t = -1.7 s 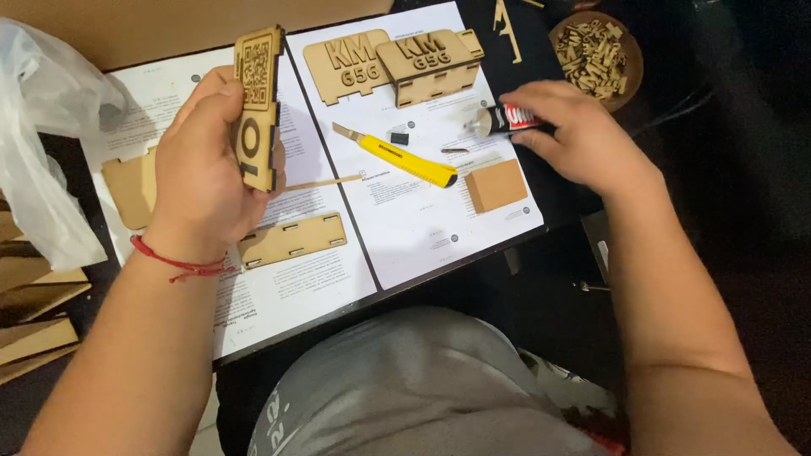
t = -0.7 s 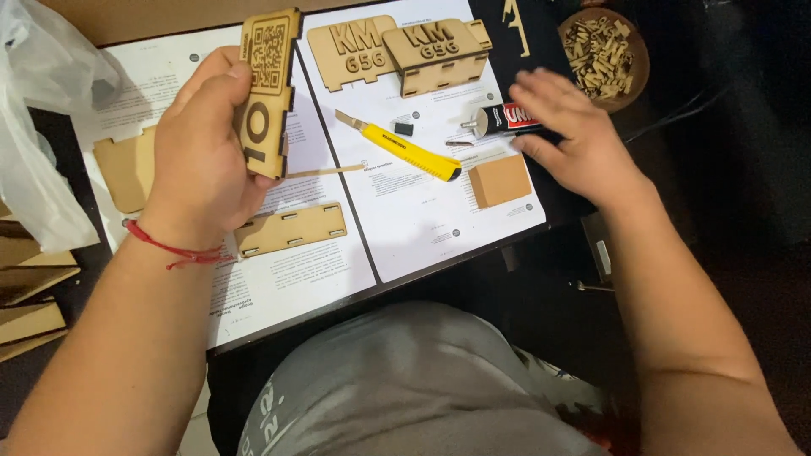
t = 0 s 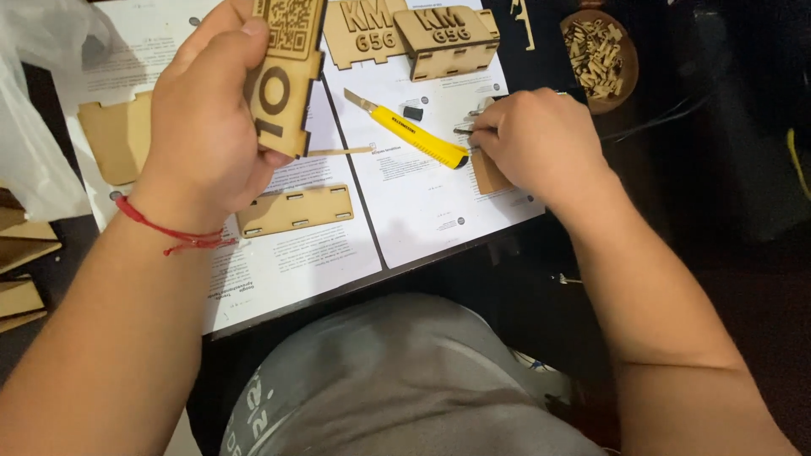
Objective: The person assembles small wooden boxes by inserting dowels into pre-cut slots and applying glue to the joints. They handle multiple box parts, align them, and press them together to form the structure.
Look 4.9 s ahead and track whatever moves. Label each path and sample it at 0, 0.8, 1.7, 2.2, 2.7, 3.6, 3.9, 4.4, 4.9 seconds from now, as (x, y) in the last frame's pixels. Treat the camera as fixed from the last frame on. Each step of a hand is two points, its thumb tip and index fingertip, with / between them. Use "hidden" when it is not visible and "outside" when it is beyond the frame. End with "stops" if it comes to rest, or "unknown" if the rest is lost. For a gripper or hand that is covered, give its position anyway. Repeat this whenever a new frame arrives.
wooden panel with QR code and number 10: (286, 66) (284, 64) (290, 70) (288, 71) (289, 73) (331, 95) (336, 103) stops
short wooden stick: (465, 130) (466, 121) (470, 121) (469, 114) (477, 109) (441, 121) (403, 85) (384, 73) (377, 92)
left hand: (258, 33)/(278, 47) (258, 25)/(247, 52) (257, 143)/(278, 90) (258, 36)/(239, 86) (252, 161)/(264, 89) (304, 54)/(305, 89) (314, 66)/(328, 84) (311, 65)/(333, 81) (314, 72)/(335, 80)
right hand: (479, 131)/(481, 147) (466, 131)/(475, 132) (464, 135)/(477, 143) (469, 129)/(481, 141) (484, 126)/(489, 133) (444, 128)/(466, 133) (404, 108)/(413, 86) (399, 84)/(388, 78) (389, 96)/(381, 92)

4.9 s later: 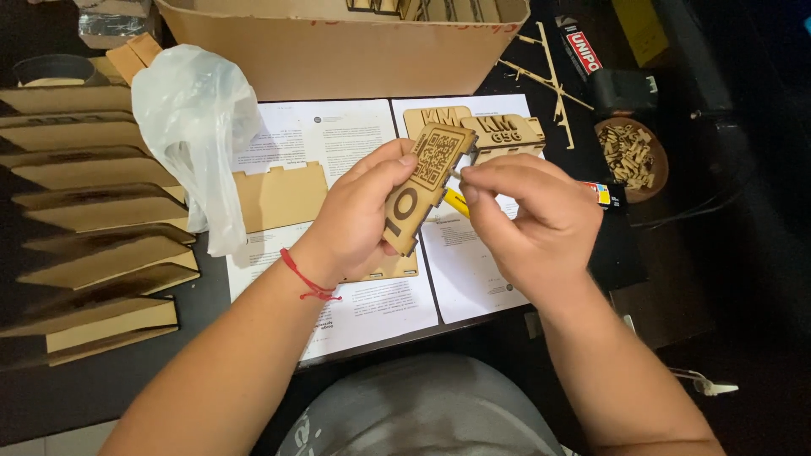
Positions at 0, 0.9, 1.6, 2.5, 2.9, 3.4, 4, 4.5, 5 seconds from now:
wooden panel with QR code and number 10: (423, 185) (429, 191) (429, 192) (435, 189) (437, 193) stops
short wooden stick: (457, 176) (475, 169) (456, 199) (450, 215) (446, 234) (440, 242) (434, 252) stops
left hand: (411, 159)/(425, 165) (417, 164)/(429, 178) (418, 163)/(430, 171) (421, 161)/(425, 176) (421, 168)/(441, 171) (421, 170)/(444, 168) (427, 174)/(447, 171) stops
right hand: (471, 181)/(467, 178) (494, 179)/(487, 179) (473, 202)/(476, 214) (462, 224)/(464, 245) (453, 236)/(459, 261) (446, 244)/(452, 264) (443, 255)/(443, 268) (444, 253)/(444, 269) (447, 250)/(447, 265)

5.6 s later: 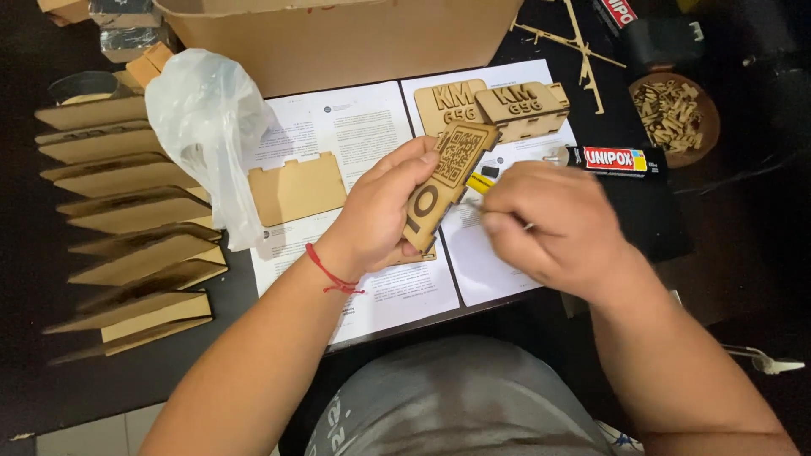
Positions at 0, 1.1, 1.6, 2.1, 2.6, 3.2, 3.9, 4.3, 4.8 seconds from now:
wooden panel with QR code and number 10: (444, 182) (445, 208) (447, 211) (439, 248) (442, 167) (448, 183) (426, 261) (392, 262) (392, 262)
short wooden stick: (479, 209) (548, 195) (526, 181) (548, 213) (614, 202) (480, 228) hidden hidden hidden
left hand: (436, 158)/(456, 147) (444, 178)/(468, 180) (443, 181)/(464, 187) (449, 218)/(466, 224) (419, 141)/(417, 164) (421, 167)/(437, 168) (444, 247)/(424, 248) (360, 263)/(368, 252) (362, 263)/(370, 257)
right hand: (486, 206)/(481, 221) (555, 194)/(547, 211) (545, 180)/(535, 212) (554, 212)/(550, 240) (618, 217)/(607, 235) (488, 240)/(501, 248) (450, 249)/(454, 231) (426, 251)/(423, 244) (426, 252)/(425, 246)

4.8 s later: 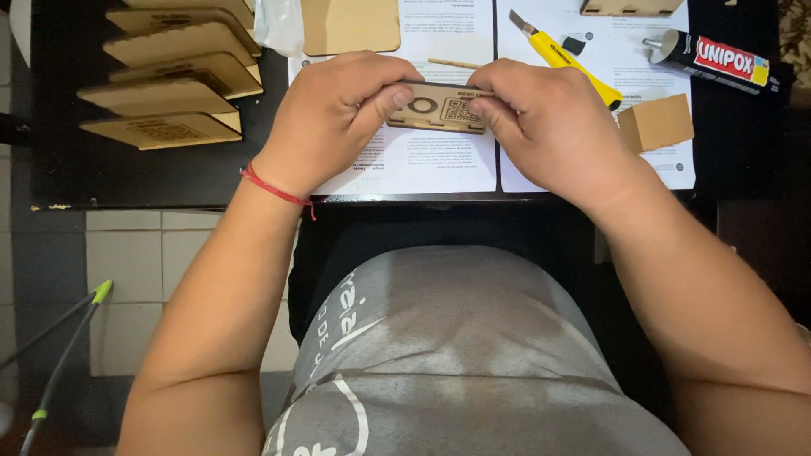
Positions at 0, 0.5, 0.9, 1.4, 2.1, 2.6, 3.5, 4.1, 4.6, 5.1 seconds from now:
wooden panel with QR code and number 10: (438, 104) (439, 106) (434, 106) (439, 107) (438, 110) (442, 109) (428, 95) (416, 50) (489, 69) (439, 146)
narrow slotted wooden base: (436, 125) (436, 125) (436, 125) (439, 129) (434, 127) (433, 121) (418, 118) (427, 91) (437, 62) (386, 126)
left hand: (407, 88)/(416, 90) (406, 94)/(416, 89) (405, 92)/(406, 100) (407, 96)/(404, 102) (411, 96)/(412, 97) (410, 99)/(412, 89) (383, 82)/(391, 72) (364, 69)/(356, 50) (466, 169)/(458, 119) (461, 201)/(417, 78)
right hand: (479, 104)/(479, 97) (476, 106)/(475, 99) (479, 108)/(478, 99) (471, 116)/(481, 111) (478, 109)/(483, 120) (634, 22)/outside (436, 189)/(443, 164) (462, 151)/(471, 87) (473, 126)/(481, 33) (427, 236)/(439, 107)

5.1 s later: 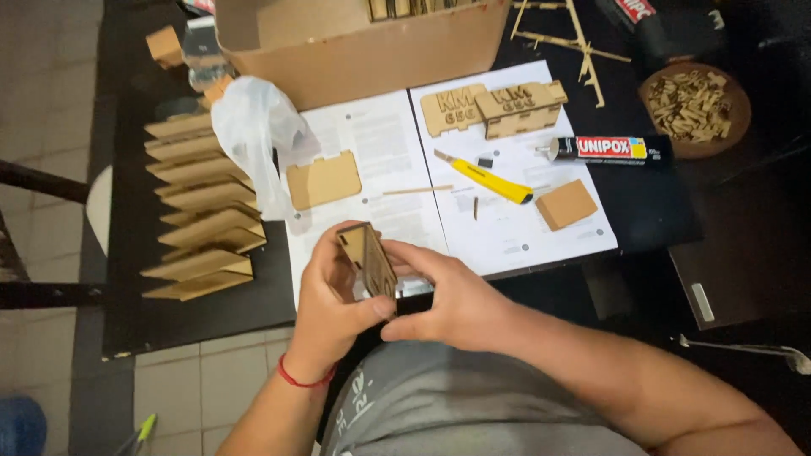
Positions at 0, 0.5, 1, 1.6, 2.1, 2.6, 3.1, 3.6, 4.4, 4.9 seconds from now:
wooden panel with QR code and number 10: (379, 269) (341, 258) (343, 267) (354, 266) (353, 269) (352, 266) (331, 261) (304, 289) (320, 289) (331, 262)
narrow slotted wooden base: (354, 252) (310, 234) (320, 236) (331, 238) (330, 241) (329, 235) (289, 236) (338, 266) (353, 266) (295, 214)
long thin wooden stick: (418, 190) (394, 193) (375, 200) (372, 204) (374, 228) (384, 266) (417, 264) (455, 223) (409, 191) (458, 174)
left hand: (398, 307)/(360, 223) (309, 245)/(347, 207) (328, 255)/(359, 212) (350, 262)/(357, 212) (351, 269)/(355, 212) (346, 262)/(358, 208) (300, 251)/(341, 201) (247, 290)/(331, 221) (273, 293)/(343, 211) (316, 302)/(302, 199)
right hand: (378, 337)/(377, 240) (404, 193)/(410, 195) (400, 192)/(409, 210) (405, 186)/(404, 215) (401, 215)/(395, 232) (402, 253)/(402, 265) (443, 271)/(426, 268) (450, 227)/(447, 229) (414, 192)/(415, 192) (447, 175)/(437, 173)

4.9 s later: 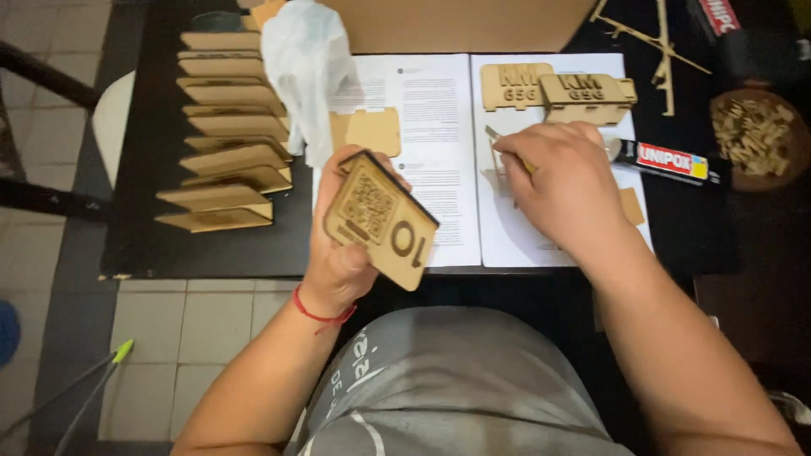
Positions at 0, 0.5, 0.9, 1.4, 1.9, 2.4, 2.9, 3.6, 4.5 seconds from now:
wooden panel with QR code and number 10: (380, 223) (395, 238) (401, 239) (423, 251) (438, 269) (464, 272) (469, 270) (484, 244) (493, 240)
narrow slotted wooden base: (352, 162) (371, 179) (364, 183) (378, 201) (389, 222) (424, 222) (443, 233) (453, 212) (455, 208)
long thin wooden stick: (517, 157) (459, 153) (457, 163) stops
left hand: (363, 262)/(357, 148) (380, 278)/(377, 165) (387, 287)/(368, 173) (411, 315)/(390, 184) (430, 327)/(411, 203) (489, 320)/(453, 206) (494, 320)/(469, 213) (460, 333)/(426, 146) (481, 309)/(447, 182)
right hand: (510, 155)/(499, 151) (474, 167)/(482, 157) (469, 281)/(471, 142) (432, 320)/(444, 218) (444, 338)/(454, 238) (457, 326)/(457, 235) (456, 325)/(461, 218) (474, 296)/(476, 201) (499, 285)/(491, 187)

